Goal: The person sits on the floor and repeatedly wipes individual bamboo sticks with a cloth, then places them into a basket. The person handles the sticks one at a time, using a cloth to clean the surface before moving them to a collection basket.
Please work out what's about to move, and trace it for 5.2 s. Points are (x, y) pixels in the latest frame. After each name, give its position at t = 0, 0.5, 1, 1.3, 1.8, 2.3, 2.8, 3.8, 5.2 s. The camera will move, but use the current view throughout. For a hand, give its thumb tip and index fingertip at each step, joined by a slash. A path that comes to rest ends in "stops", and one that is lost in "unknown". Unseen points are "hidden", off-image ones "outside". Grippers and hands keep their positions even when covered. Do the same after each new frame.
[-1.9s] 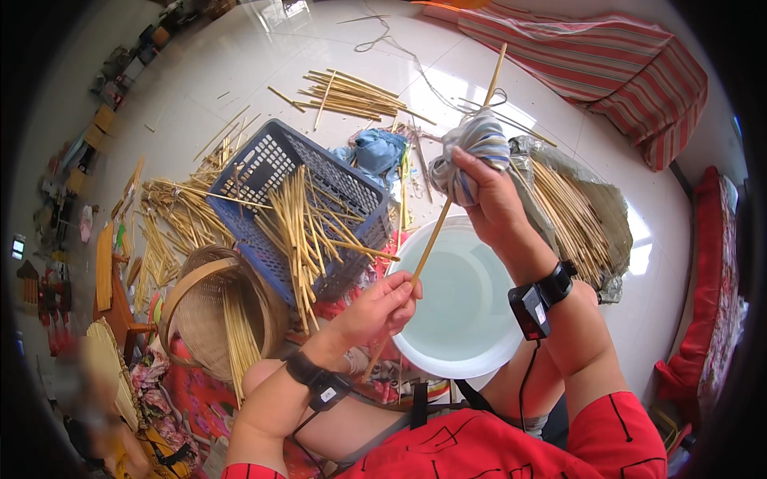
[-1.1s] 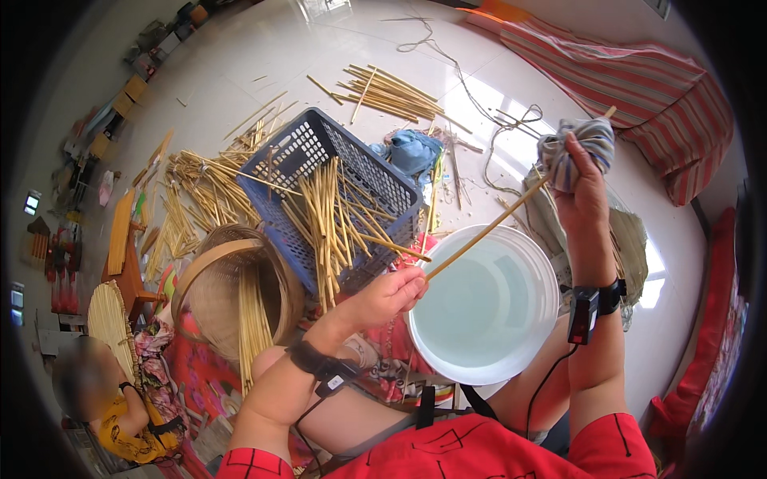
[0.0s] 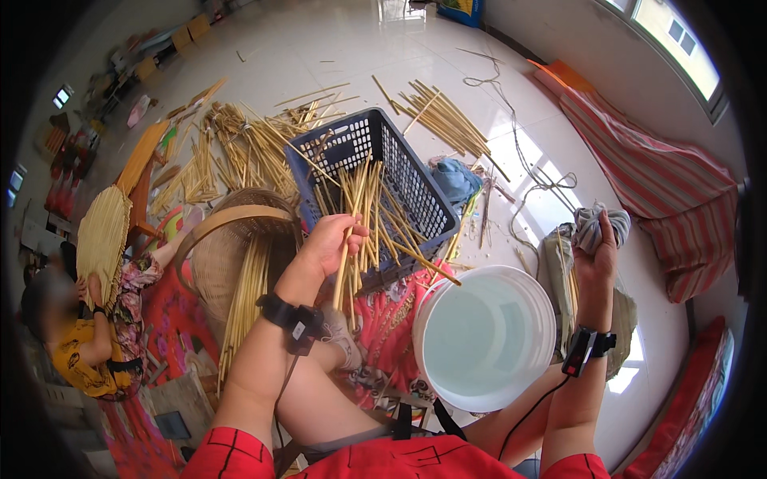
striped grey-blue cloth: (600, 228) (598, 229) (595, 229) (592, 227) (589, 223) (587, 222) (585, 223) (570, 225) (525, 232)
thick bamboo stick: hidden hidden hidden hidden hidden hidden hidden (255, 280) (497, 267)
left hand: (355, 218)/(363, 218) (358, 226)/(352, 216) (357, 217)/(354, 206) (327, 198)/(331, 188) (241, 280)/(244, 284) (238, 317)/(232, 325) (238, 324)/(234, 330) (225, 367)/(260, 345) (466, 302)/(480, 309)
right hand: (604, 213)/(597, 210) (603, 212)/(596, 211) (597, 215)/(591, 213) (593, 211)/(588, 211) (592, 212)/(585, 210) (589, 209)/(582, 207) (587, 211)/(580, 208) (571, 208)/(566, 208) (522, 222)/(511, 218)

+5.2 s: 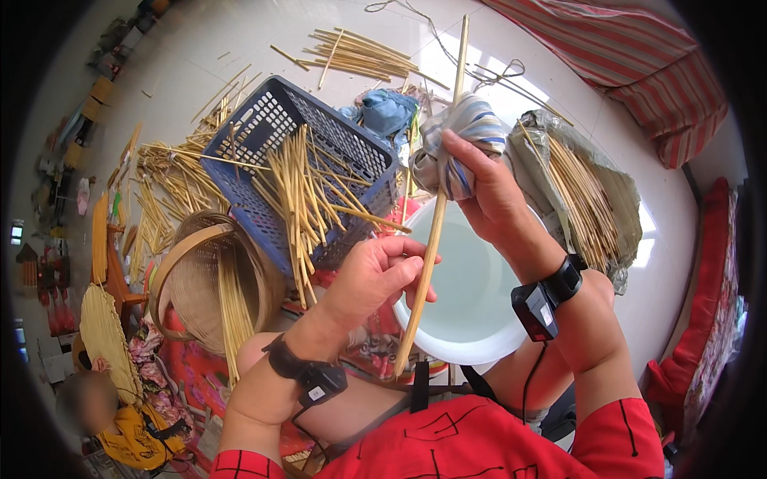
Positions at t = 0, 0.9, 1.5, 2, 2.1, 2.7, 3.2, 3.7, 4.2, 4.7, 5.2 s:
striped grey-blue cloth: (463, 144) (446, 154) (443, 161) (442, 162) (440, 164) (432, 174) (470, 135) (420, 168) (490, 111) (417, 177) (538, 97)
thick bamboo stick: (441, 201) (432, 196) (427, 203) (427, 203) (425, 202) (419, 206) (445, 184) (423, 144) (471, 154) (429, 133) (500, 160)
left hand: (416, 257)/(439, 258) (417, 270)/(427, 268) (415, 259)/(421, 270) (416, 263)/(423, 273) (416, 258)/(421, 274) (410, 247)/(417, 285) (422, 260)/(436, 264) (403, 230)/(411, 243) (425, 259)/(431, 276) (404, 237)/(407, 240) (408, 277)/(401, 307)
right hand: (451, 133)/(439, 133) (429, 155)/(425, 153) (423, 161)/(422, 153) (422, 163)/(420, 156) (421, 166)/(418, 159) (409, 179)/(407, 170) (457, 126)/(450, 127) (396, 191)/(400, 176) (469, 110)/(471, 110) (395, 198)/(398, 182) (531, 80)/(524, 81)

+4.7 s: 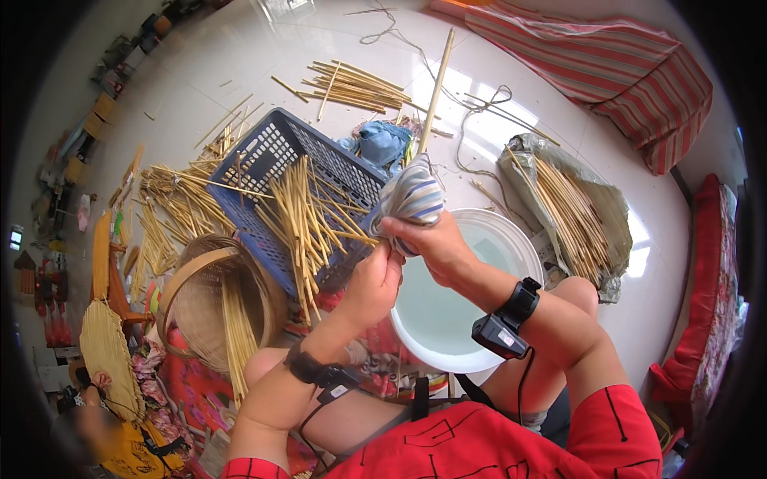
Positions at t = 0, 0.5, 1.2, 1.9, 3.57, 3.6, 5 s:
striped grey-blue cloth: (410, 201) (515, 123) (515, 122) (484, 153) (445, 173) (433, 180) (439, 178)
thick bamboo stick: (419, 162) (480, 182) (476, 174) (465, 213) (445, 170) (439, 161) (444, 163)
left hand: (399, 255)/(402, 258) (404, 288)/(399, 315) (397, 277)/(402, 279) outside/(335, 467) (406, 267)/(410, 280) (405, 265)/(410, 281) (402, 269)/(395, 304)
right hand: (390, 220)/(393, 206) (507, 109)/(502, 109) (507, 112)/(502, 110) (482, 135)/(475, 135) (427, 179)/(424, 169) (417, 188)/(414, 177) (426, 183)/(421, 173)

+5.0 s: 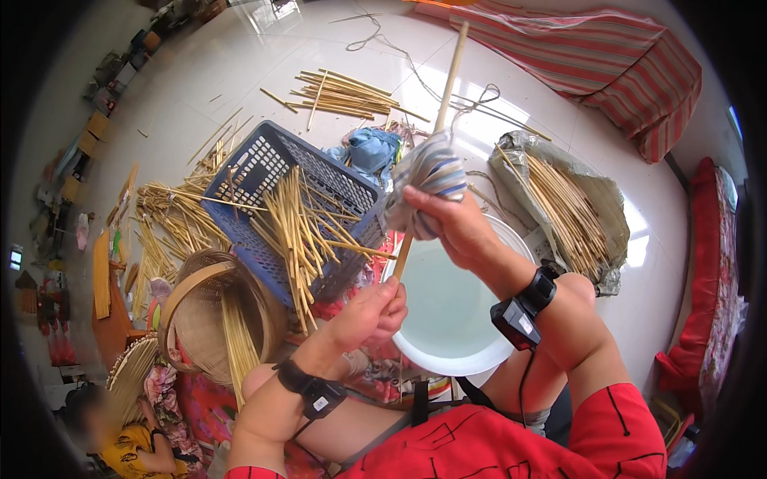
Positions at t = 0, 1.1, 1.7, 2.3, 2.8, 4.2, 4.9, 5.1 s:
striped grey-blue cloth: (425, 183) (437, 173) (433, 179) (480, 135) (402, 210) (467, 149) (393, 228) (373, 268)
thick bamboo stick: (429, 168) (415, 258) (412, 262) (439, 224) (403, 212) (441, 191) (378, 161) (333, 195)
left hand: (393, 276)/(388, 311) (403, 268)/(419, 277) (404, 273)/(413, 287) (405, 287)/(426, 294) (394, 265)/(402, 267) (392, 275)/(397, 299) (324, 217)/(344, 235) (327, 214)/(354, 204)
right hand: (411, 189)/(407, 179) (424, 165)/(418, 165) (417, 175)/(413, 175) (475, 119)/(466, 122) (385, 228)/(385, 216) (451, 141)/(448, 143) (379, 247)/(374, 230) (365, 296)/(358, 272)

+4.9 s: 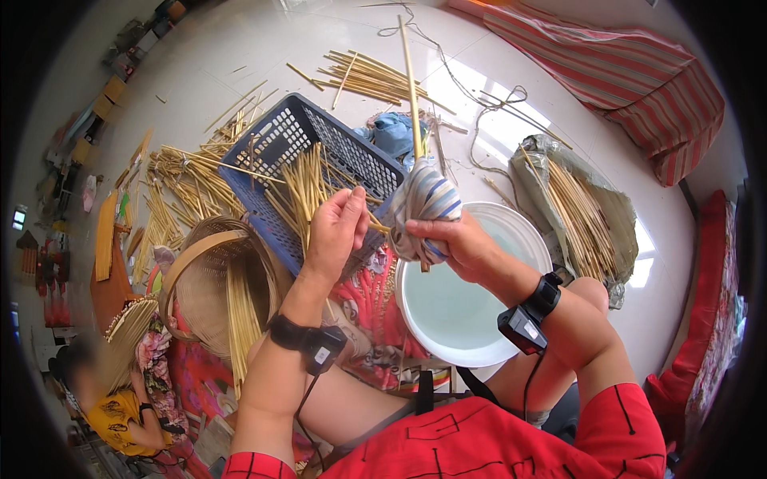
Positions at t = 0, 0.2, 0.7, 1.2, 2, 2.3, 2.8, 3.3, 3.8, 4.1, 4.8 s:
striped grey-blue cloth: (424, 210) (401, 247) (397, 260) (406, 268) (465, 166) (524, 136) (593, 131) (436, 202) (521, 118) (485, 146) (476, 160)
thick bamboo stick: (417, 141) (369, 169) (351, 179) (320, 199) (468, 163) (473, 170) (440, 154) (440, 184) (435, 179) (332, 150) (310, 230)
left hand: (357, 190)/(374, 212) (360, 188)/(387, 181) (362, 192)/(372, 190) (304, 179)/(318, 174) (422, 237)/(421, 229) (400, 233)/(398, 219) (358, 234)/(361, 229) (404, 242)/(414, 268) (398, 241)/(392, 271) (328, 193)/(335, 221) (324, 220)/(327, 217)
right hand: (410, 226)/(404, 209) (391, 274)/(383, 250) (391, 287)/(376, 257) (417, 303)/(399, 285) (448, 169)/(447, 157) (518, 119)/(514, 117) (592, 112)/(585, 113) (422, 211)/(415, 195) (537, 107)/(510, 98) (545, 135)/(467, 120) (489, 138)/(472, 142)

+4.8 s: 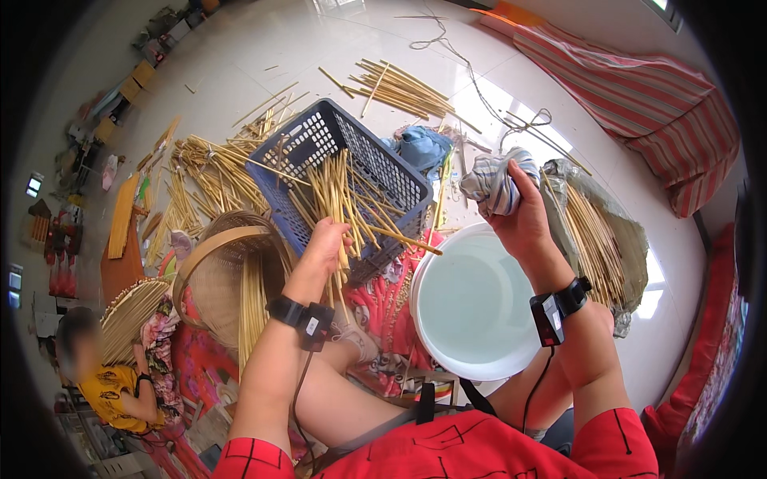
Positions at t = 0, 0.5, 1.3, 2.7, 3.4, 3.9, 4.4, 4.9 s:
striped grey-blue cloth: (499, 181) (500, 179) (492, 186) (491, 190) (484, 194) (488, 195) (484, 196) (482, 196)
slender bamboo stick: hidden hidden hidden (242, 330) (242, 360) hidden hidden hidden
pale bamboo stick: hidden hidden hidden hidden hidden hidden (248, 342) (212, 368)
left hand: (347, 225)/(350, 222) (329, 220)/(319, 207) (232, 314)/(235, 318) (242, 352)/(243, 357) (228, 362)/(232, 357) (294, 357)/(276, 338) (256, 356)/(256, 366) (205, 361)/(214, 375)
right hand: (513, 160)/(496, 162) (513, 159)/(496, 163) (507, 163)/(495, 168) (501, 168)/(490, 174) (494, 170)/(482, 177) (498, 169)/(486, 177) (493, 169)/(481, 179) (488, 174)/(479, 179)

